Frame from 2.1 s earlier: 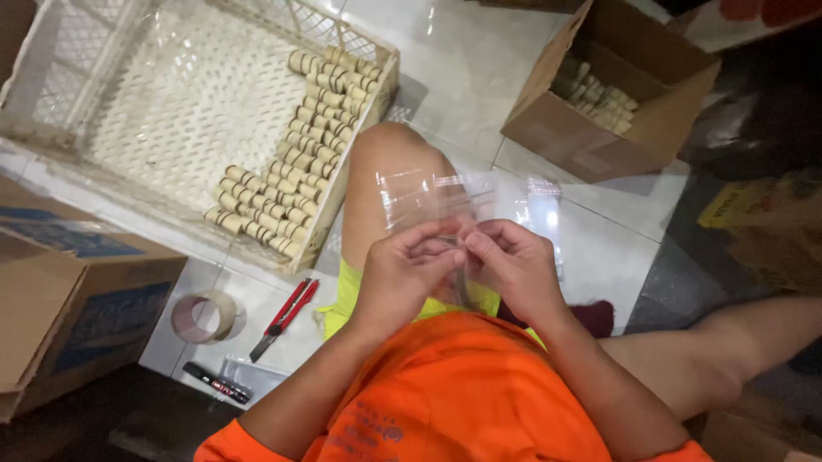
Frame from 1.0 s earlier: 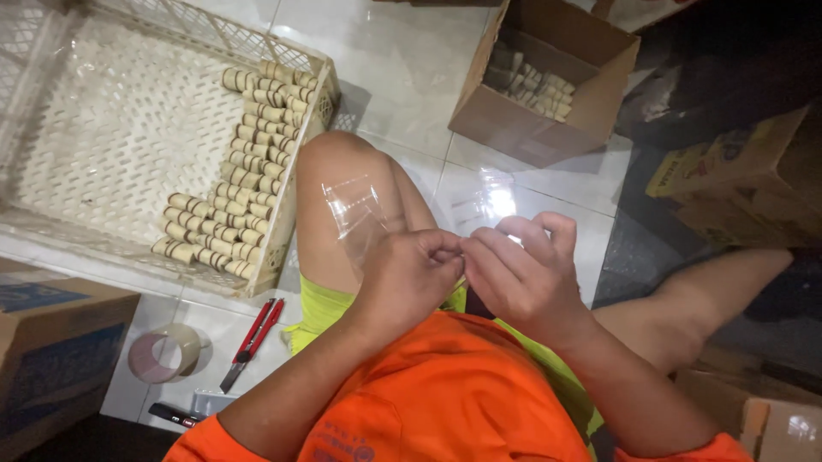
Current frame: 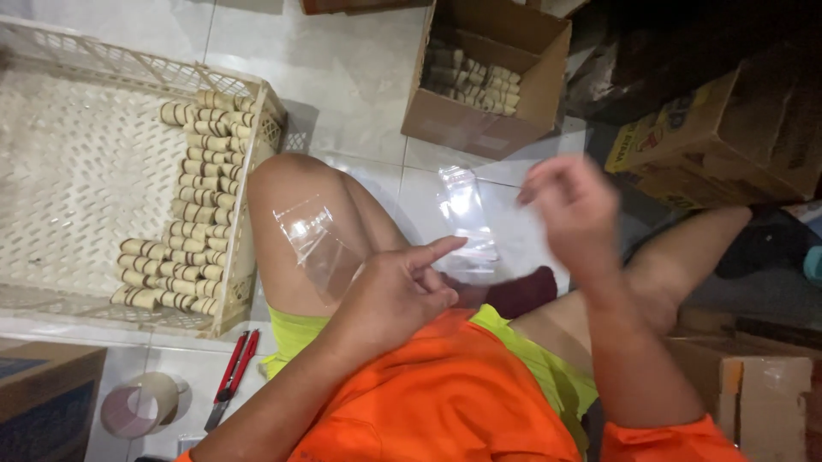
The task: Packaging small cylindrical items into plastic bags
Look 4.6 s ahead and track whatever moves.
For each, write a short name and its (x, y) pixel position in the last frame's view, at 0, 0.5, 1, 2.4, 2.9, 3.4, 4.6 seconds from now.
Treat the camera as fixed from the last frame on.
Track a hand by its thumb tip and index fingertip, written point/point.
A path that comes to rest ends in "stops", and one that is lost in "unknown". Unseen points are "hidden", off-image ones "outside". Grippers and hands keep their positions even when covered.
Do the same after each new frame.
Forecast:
bunch of clear plastic bags: (456, 263) (461, 271) (463, 264) (499, 247) (401, 239) (395, 230) (314, 282)
left hand: (452, 298)/(458, 239) (465, 300)/(471, 252) (470, 294)/(476, 250) (490, 297)/(510, 232) (405, 263)/(406, 202) (420, 228)/(395, 194) outside
right hand: (541, 182)/(532, 184) (470, 244)/(467, 247) (471, 248)/(472, 235) (571, 204)/(569, 205) outside outside (307, 287)/(247, 248)

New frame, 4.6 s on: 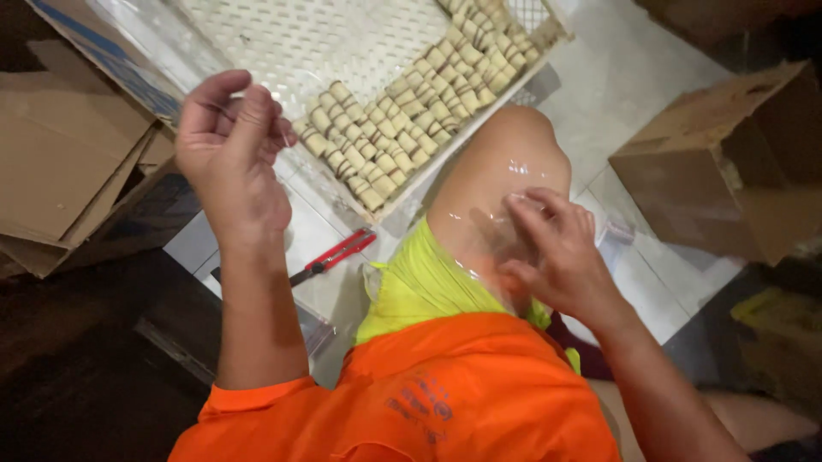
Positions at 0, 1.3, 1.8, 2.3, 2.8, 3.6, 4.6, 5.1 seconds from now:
cream roll with brown stripes: hidden outside (684, 42) (635, 171) (662, 186) (646, 203) (631, 213) (611, 201)
small clear plastic bag: (267, 126) outside (554, 105) (599, 183) (638, 194) (653, 202) (629, 208) (613, 200)
left hand: (264, 86)/(246, 80) (390, 8)/(412, 5) (523, 112)/(547, 107) (549, 161)/(575, 161) (584, 209)/(582, 179) (591, 230)/(579, 208) (582, 228)/(572, 205) (578, 211)/(570, 193)
right hand: (514, 261)/(513, 199) outside (603, 150)/(631, 110) (564, 213)/(589, 187) (587, 250)/(599, 217) (602, 234)/(620, 247) (583, 214)/(589, 206) (569, 231)/(572, 223)

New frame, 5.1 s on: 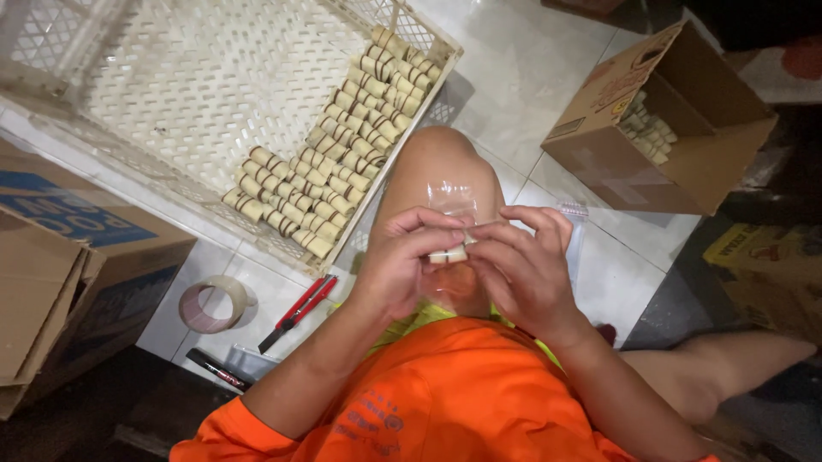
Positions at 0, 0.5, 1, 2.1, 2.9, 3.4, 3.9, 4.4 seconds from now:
cream roll with brown stripes: (448, 250) (465, 245) (440, 228) hidden hidden hidden (145, 49) (145, 49)
cream roll with brown stripes: (389, 41) (389, 41) (389, 41) hidden hidden hidden hidden (404, 76)
small clear plastic bag: (450, 249) (465, 240) (444, 225) hidden hidden hidden (145, 46) (145, 46)
small clear plastic bag: hidden hidden hidden (439, 270) (445, 266) (261, 178) (250, 160) (302, 140)
left hand: (470, 235)/(464, 218) (481, 274)/(468, 228) (452, 236)/(440, 210) (324, 187)/(326, 182) (357, 232)/(346, 185) (249, 168)/(253, 153) (231, 153)/(239, 144) (295, 145)/(304, 124)
right hand: (470, 254)/(466, 249) (475, 252)/(492, 213) (451, 243)/(466, 172) (459, 278)/(468, 249) (476, 263)/(483, 253) (355, 111)/(348, 97) (394, 53)/(377, 30) (425, 105)/(414, 68)

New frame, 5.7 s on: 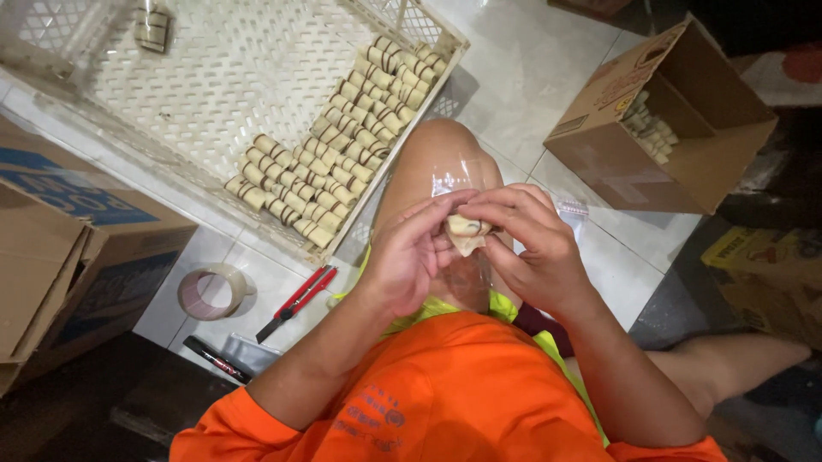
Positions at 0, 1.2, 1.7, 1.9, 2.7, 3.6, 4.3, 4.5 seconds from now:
small clear plastic bag: (460, 244) (460, 237) (465, 245) (466, 240) (463, 227) hidden hidden hidden
small clear plastic bag: hidden hidden hidden hidden hidden (437, 253) (395, 217) (367, 171)
left hand: (448, 202)/(469, 192) (475, 234)/(470, 218) (479, 230)/(477, 212) (470, 228)/(471, 208) (479, 253)/(467, 205) (266, 134)/(297, 145) (354, 199)/(337, 146) (375, 190)/(358, 143)
right hand: (484, 229)/(462, 210) (475, 231)/(500, 199) (474, 228)/(485, 217) (490, 221)/(507, 213) (477, 221)/(487, 206) (460, 246)/(462, 221) (415, 245)/(417, 182) (373, 178)/(378, 122)

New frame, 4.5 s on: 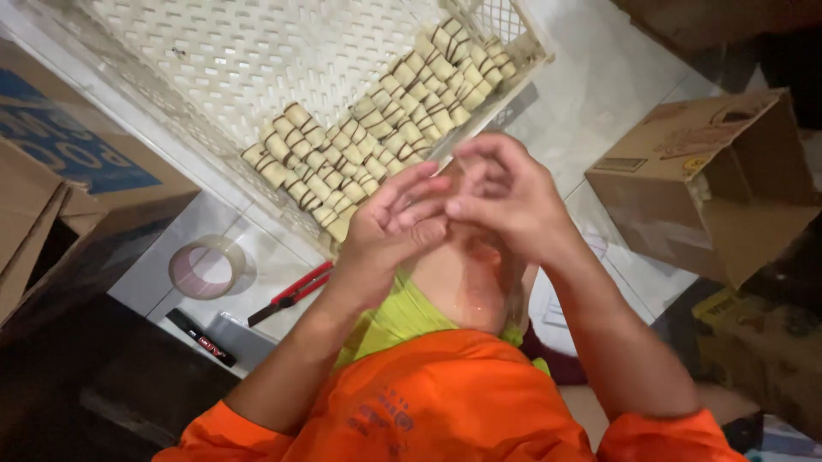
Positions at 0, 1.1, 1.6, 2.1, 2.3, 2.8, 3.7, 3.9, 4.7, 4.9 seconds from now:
cream roll with brown stripes: hidden (528, 114) (575, 280) (546, 328) (558, 331) (545, 323) (542, 317) (549, 315) (536, 319) (537, 321)
small clear plastic bag: (437, 199) (437, 202) (496, 285) (529, 334) (540, 346) (533, 336) (537, 319) stops
left hand: (453, 233)/(432, 164) (411, 172)/(423, 160) (498, 251)/(516, 248) (529, 279)/(539, 275) (555, 309)/(551, 284) (549, 310)/(547, 282) (550, 324)/(538, 296) (558, 332)/(546, 295) (554, 326)/(543, 289) (559, 326)/(545, 285)
right hand: (444, 211)/(459, 143) (552, 133)/(541, 89) (549, 296)/(580, 254) (550, 336)/(550, 327) (545, 362)/(576, 307) (586, 347)/(632, 320) (554, 328)/(581, 309) (547, 328)/(559, 277) (541, 305)/(542, 295) (546, 305)/(544, 290)

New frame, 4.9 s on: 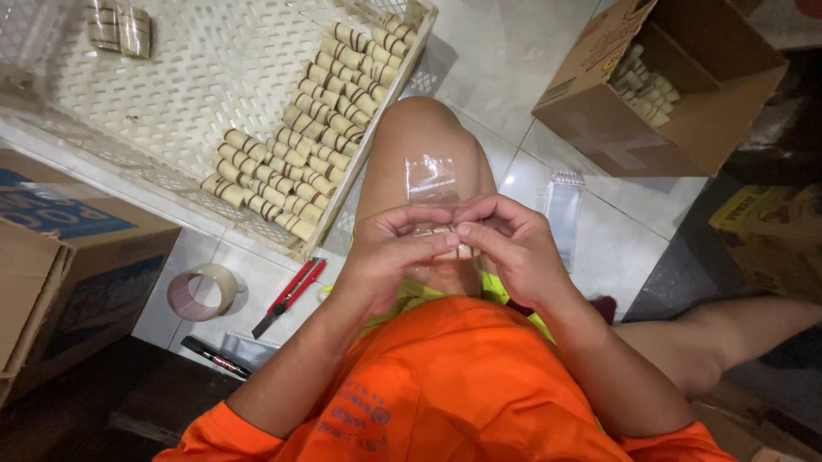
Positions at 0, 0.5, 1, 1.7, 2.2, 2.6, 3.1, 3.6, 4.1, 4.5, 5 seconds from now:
cream roll with brown stripes: (452, 245) (452, 241) (447, 250) (436, 239) (429, 229) (375, 203) hidden hidden hidden hidden hidden
cream roll with brown stripes: (399, 28) (399, 28) (399, 28) (399, 28) (399, 28) (399, 28) hidden hidden hidden (326, 10) (450, 87)
small clear plastic bag: (452, 244) (449, 245) (447, 246) (438, 235) (433, 220) (395, 198) hidden hidden hidden hidden hidden
small clear plastic bag: hidden hidden hidden hidden hidden hidden (438, 247) (430, 250) (272, 178) (269, 148) (344, 166)
left hand: (462, 240)/(452, 210) (455, 239)/(446, 213) (458, 240)/(450, 217) (448, 226)/(442, 211) (444, 242)/(435, 203) (386, 192)/(394, 206) (278, 142)/(307, 133) (420, 272)/(398, 191) (256, 156)/(265, 149) (252, 136)/(266, 129) (328, 146)/(349, 136)
right hand: (459, 228)/(457, 216) (462, 247)/(460, 215) (458, 233)/(461, 222) (451, 240)/(449, 240) (435, 235)/(443, 132) (408, 216)/(388, 181) (434, 250)/(471, 211) (448, 255)/(460, 243) (340, 28)/(325, 3) (334, 22)/(334, 3) (449, 108)/(441, 57)

